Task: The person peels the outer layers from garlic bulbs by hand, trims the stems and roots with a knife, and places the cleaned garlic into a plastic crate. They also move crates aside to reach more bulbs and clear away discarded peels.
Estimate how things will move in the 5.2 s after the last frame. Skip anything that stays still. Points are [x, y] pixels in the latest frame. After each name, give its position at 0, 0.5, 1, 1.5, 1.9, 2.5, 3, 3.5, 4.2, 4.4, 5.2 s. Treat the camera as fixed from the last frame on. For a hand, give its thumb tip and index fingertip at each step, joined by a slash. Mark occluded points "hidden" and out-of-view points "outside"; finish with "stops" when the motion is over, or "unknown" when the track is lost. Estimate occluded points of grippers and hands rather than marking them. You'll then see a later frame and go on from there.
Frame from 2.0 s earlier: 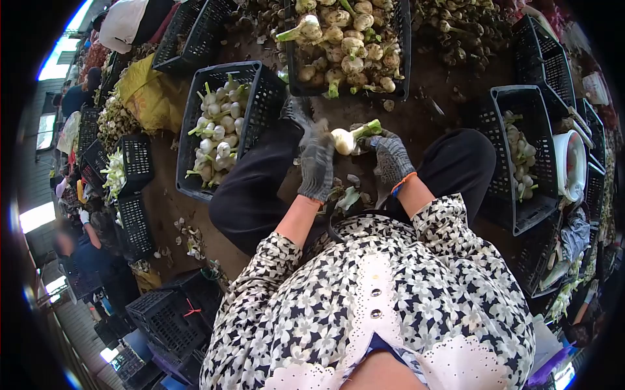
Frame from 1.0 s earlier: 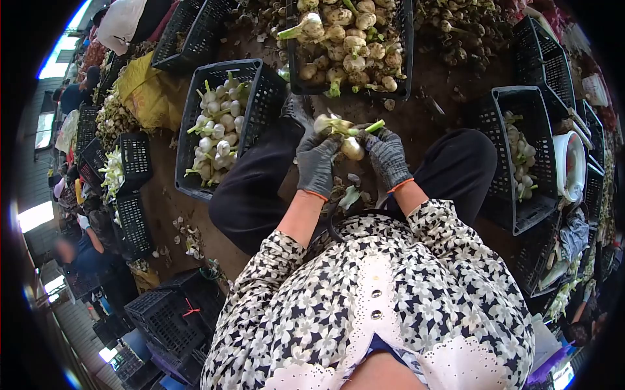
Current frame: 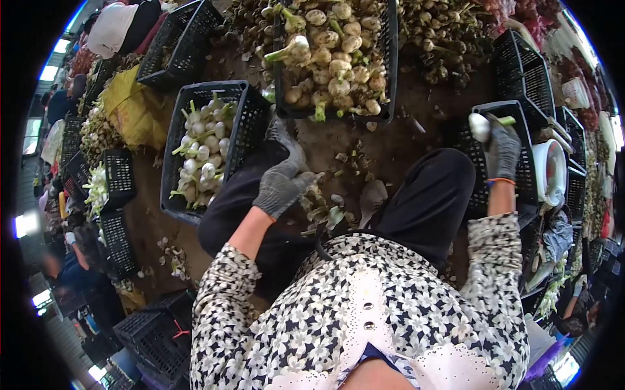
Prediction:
garlic bulb with green stem: [343, 101] [343, 101] [328, 152] [327, 169] [327, 171] [330, 160] [317, 159] [333, 167] [331, 167] [331, 161] [332, 160]
left hand: [315, 176]/[309, 173] [333, 181]/[328, 176] [327, 167]/[315, 136] [336, 187]/[324, 159] [332, 181]/[325, 157] [330, 163]/[327, 160] [297, 157]/[321, 154] [319, 160]/[322, 149] [327, 172]/[326, 162] [329, 187]/[330, 178] [328, 180]/[326, 172]
right hand: [488, 129]/[486, 124] [362, 89]/[346, 70] [349, 136]/[337, 130] [340, 161]/[336, 160] [345, 166]/[339, 160] [352, 161]/[345, 148] [355, 160]/[348, 158] [343, 157]/[339, 153] [338, 162]/[336, 152] [344, 152]/[343, 145] [340, 147]/[339, 140]

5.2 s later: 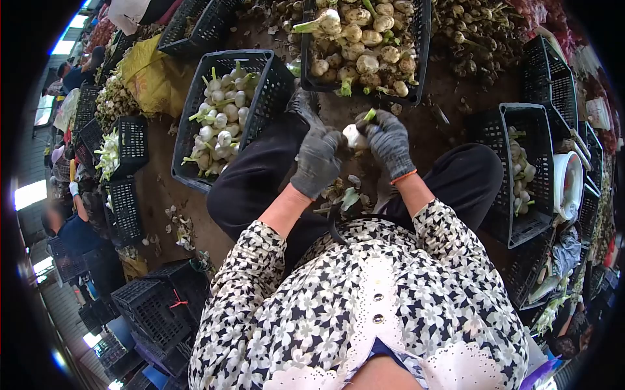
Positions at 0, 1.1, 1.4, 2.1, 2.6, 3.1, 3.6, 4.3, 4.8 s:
garlic bulb with green stem: [354, 136] [339, 133] [346, 118] [344, 137] [239, 124] hidden hidden hidden hidden
garlic bulb with short stem: [400, 89] [400, 89] [400, 89] [400, 89] [380, 107] [357, 128] [352, 139] [347, 132] [345, 138]
left hand: [350, 156]/[349, 147] [329, 122]/[335, 124] [326, 118]/[328, 115] [357, 143]/[348, 115] [266, 105]/[266, 100] [370, 141]/[366, 119] [372, 153]/[354, 129] [359, 143]/[350, 123] [339, 122]/[347, 123]
right hand: [365, 123]/[365, 116] [354, 124]/[355, 123] [357, 117]/[348, 114] [354, 140]/[353, 133] [393, 92]/[393, 89] [392, 116]/[381, 109] [367, 131]/[364, 128] [368, 137]/[362, 129] [369, 151]/[358, 141]

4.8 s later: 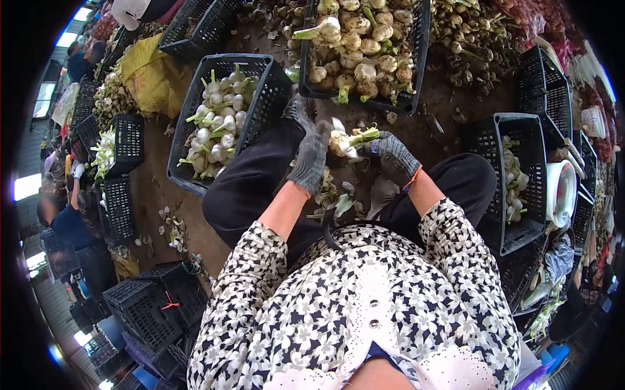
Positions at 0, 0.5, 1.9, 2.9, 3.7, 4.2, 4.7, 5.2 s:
garlic bulb with short stem: [341, 144] [332, 148] [348, 138] [238, 119] hidden hidden hidden hidden
garlic bulb with thick green stem: [345, 83] [345, 83] [345, 83] [345, 82] [335, 141] [332, 144] [335, 140] [323, 137]
left hand: [335, 128]/[342, 129] [311, 129]/[341, 130] [336, 150]/[330, 144] [255, 102]/[256, 104] [354, 157]/[336, 131] [351, 156]/[333, 133] [323, 130]/[332, 130] [335, 142]/[329, 128]
right hand: [364, 158]/[354, 147] [372, 154]/[359, 147] [361, 132]/[353, 133] [346, 93]/[334, 83] [352, 133]/[350, 140] [359, 141]/[355, 140] [357, 153]/[353, 140] [382, 137]/[375, 134]

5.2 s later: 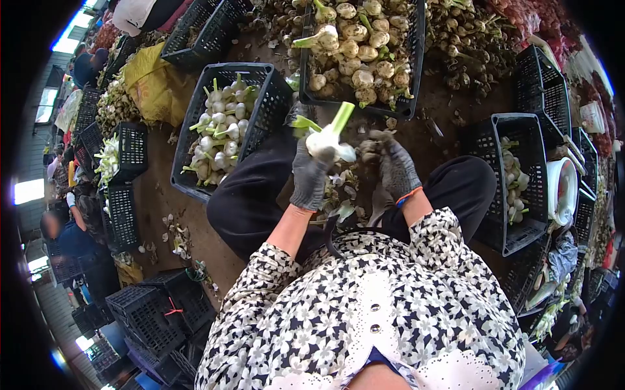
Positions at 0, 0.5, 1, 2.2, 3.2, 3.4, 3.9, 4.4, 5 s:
garlic bulb with thick green stem: [323, 144] [351, 150] [355, 141] hidden hidden hidden hidden hidden hidden
garlic bulb with dry stem: hidden [387, 94] [387, 94] [387, 94] [344, 151] [344, 155] [342, 155] [346, 156] [333, 159]
left hand: [335, 149]/[329, 135] [328, 133]/[334, 128] [319, 159]/[315, 154] [348, 164]/[348, 141] [357, 161]/[345, 135] [357, 167]/[345, 138] [351, 171]/[345, 137] [337, 139]/[343, 135] [309, 143]/[335, 149]
right hand: [382, 143]/[374, 140] [361, 136]/[358, 133] [360, 146]/[352, 135] [410, 94]/[393, 73] [361, 143]/[357, 142] [351, 149]/[353, 146] [359, 152]/[357, 146] [366, 157]/[359, 146] [358, 171]/[353, 161]

